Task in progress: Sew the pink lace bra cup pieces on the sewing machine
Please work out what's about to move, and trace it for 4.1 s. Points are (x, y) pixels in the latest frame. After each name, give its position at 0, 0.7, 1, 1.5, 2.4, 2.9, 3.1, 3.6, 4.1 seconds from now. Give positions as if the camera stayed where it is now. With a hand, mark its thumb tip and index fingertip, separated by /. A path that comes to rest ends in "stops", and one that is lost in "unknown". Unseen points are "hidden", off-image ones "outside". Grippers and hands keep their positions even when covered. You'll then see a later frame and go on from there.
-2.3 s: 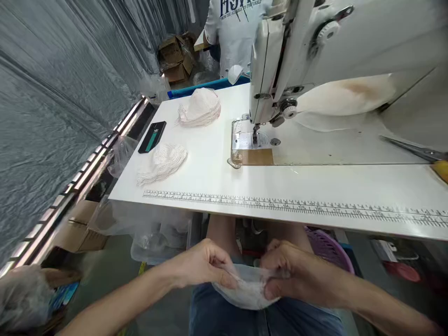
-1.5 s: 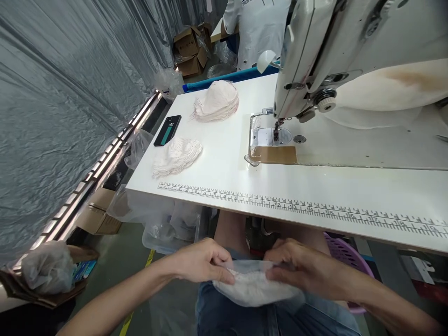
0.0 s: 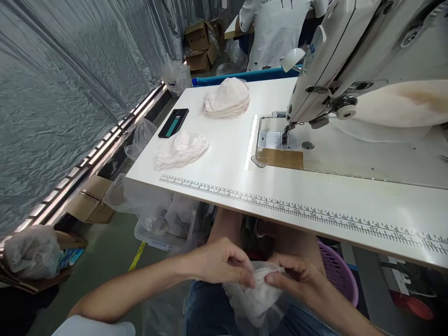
pink lace bra cup piece with sheer mesh: (256, 293) (256, 287) (254, 285) (257, 284) (258, 286) (255, 285) (253, 284) (248, 281) (245, 281)
left hand: (258, 287)/(257, 285) (246, 288)/(253, 286) (240, 279)/(252, 283) (247, 285)/(255, 286) (248, 300)/(252, 288) (252, 291)/(247, 286) (247, 293)/(245, 287) (245, 290)/(242, 283) (244, 287)/(243, 282)
right hand: (263, 280)/(263, 286) (266, 278)/(268, 289) (262, 275)/(266, 286) (263, 277)/(264, 283) (258, 289)/(265, 295) (259, 287)/(262, 292) (258, 288)/(263, 292) (255, 286)/(260, 289) (253, 280)/(259, 290)

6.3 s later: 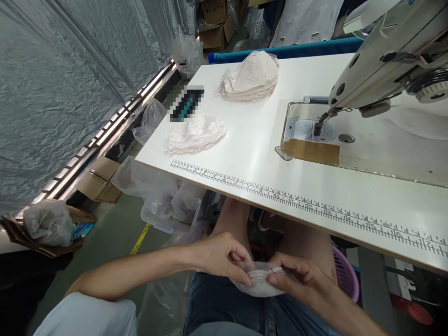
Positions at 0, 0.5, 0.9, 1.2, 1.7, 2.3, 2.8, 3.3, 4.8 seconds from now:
left hand: (255, 290)/(256, 281) (258, 287)/(255, 280) (249, 289)/(249, 287) (259, 313)/(259, 285) (263, 288)/(251, 280) (261, 283)/(250, 275) (261, 290)/(261, 276) (263, 284)/(261, 279) (265, 295)/(256, 286)
right hand: (266, 277)/(270, 286) (264, 282)/(266, 287) (269, 288)/(272, 296) (262, 284)/(270, 297) (266, 285)/(272, 290) (269, 281)/(268, 278) (267, 278)/(272, 285) stops

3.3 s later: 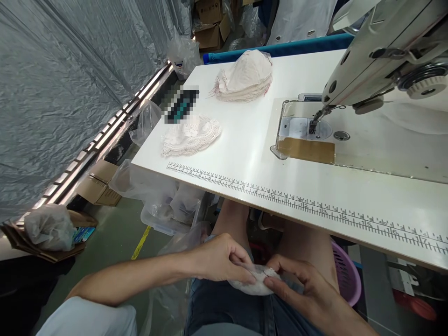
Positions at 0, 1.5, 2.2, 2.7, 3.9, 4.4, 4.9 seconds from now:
pink lace bra cup piece with sheer mesh: (259, 279) (261, 280) (260, 283) (260, 288) (258, 285) (259, 287) (263, 287)
left hand: (260, 285)/(258, 281) (261, 297)/(253, 287) (263, 292)/(254, 287) (254, 303)/(259, 293) (246, 284)/(251, 284) (242, 284)/(254, 289) (258, 294)/(259, 290)
right hand: (261, 277)/(267, 287) (262, 278)/(268, 289) (258, 282)/(266, 291) (262, 292)/(269, 300) (269, 281)/(270, 287) (270, 280)/(271, 289) (269, 284)/(277, 295)

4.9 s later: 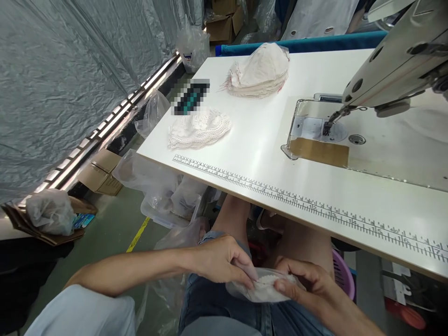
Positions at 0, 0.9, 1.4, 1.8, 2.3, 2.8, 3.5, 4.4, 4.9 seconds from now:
pink lace bra cup piece with sheer mesh: (265, 285) (268, 284) (268, 283) (269, 284) (268, 284) (265, 282) (268, 281) (268, 278) (269, 274)
left hand: (261, 291)/(260, 287) (267, 296)/(265, 286) (268, 290)/(262, 284) (269, 302)/(262, 287) (265, 297)/(263, 284) (256, 285)/(258, 279) (262, 291)/(258, 284) (270, 297)/(261, 280) (275, 284)/(263, 275)
right hand: (271, 282)/(278, 294) (269, 279)/(278, 295) (273, 290)/(275, 298) (267, 287)/(277, 301) (270, 287)/(274, 296) (272, 285)/(275, 290) (272, 286)/(272, 290) (265, 281)/(273, 290) (272, 278)/(275, 283)

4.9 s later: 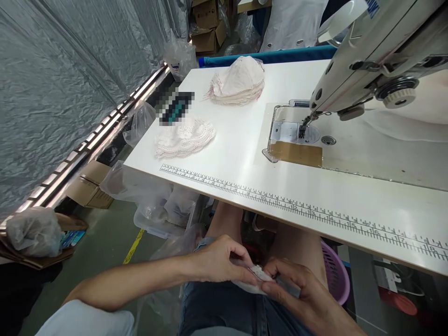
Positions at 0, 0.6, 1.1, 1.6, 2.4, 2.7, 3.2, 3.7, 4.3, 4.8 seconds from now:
pink lace bra cup piece with sheer mesh: (258, 277) (256, 278) (257, 279) (259, 284) (264, 286) (263, 287) (258, 289) (259, 285) stops
left hand: (262, 287)/(252, 279) (257, 288)/(253, 277) (258, 281)/(257, 277) (259, 279)/(258, 284) (256, 301)/(253, 291) (257, 297)/(256, 290) (253, 295)/(256, 291) (254, 301)/(254, 286) (253, 285)/(252, 284) (252, 287)/(255, 283)
right hand: (261, 281)/(264, 286) (262, 274)/(258, 281) (264, 277)/(266, 284) (272, 285)/(276, 295) (272, 289)/(279, 301) (271, 291)/(281, 300) (266, 303)/(265, 298) (259, 293)/(270, 299) (250, 304)/(259, 301) (251, 300)/(267, 311)

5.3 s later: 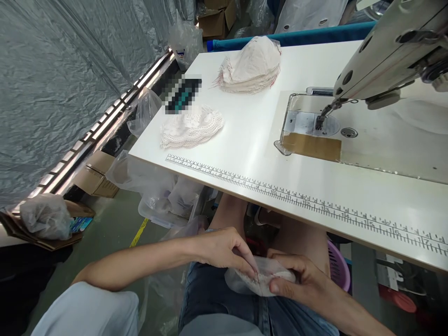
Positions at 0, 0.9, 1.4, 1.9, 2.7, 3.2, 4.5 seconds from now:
pink lace bra cup piece with sheer mesh: (263, 277) (265, 279) (267, 284) (266, 285) (274, 285) (267, 283) (263, 282)
left hand: (258, 278)/(263, 276) (261, 285)/(263, 282) (260, 300)/(264, 286) (266, 299)/(259, 285) (268, 297)/(268, 288) (271, 297)/(264, 283) (267, 292)/(256, 283)
right hand: (267, 286)/(264, 292) (273, 286)/(277, 296) (271, 289)/(273, 297) (273, 285)/(280, 292) (282, 290)/(283, 288) (272, 277)/(274, 286) (272, 282)/(272, 283)

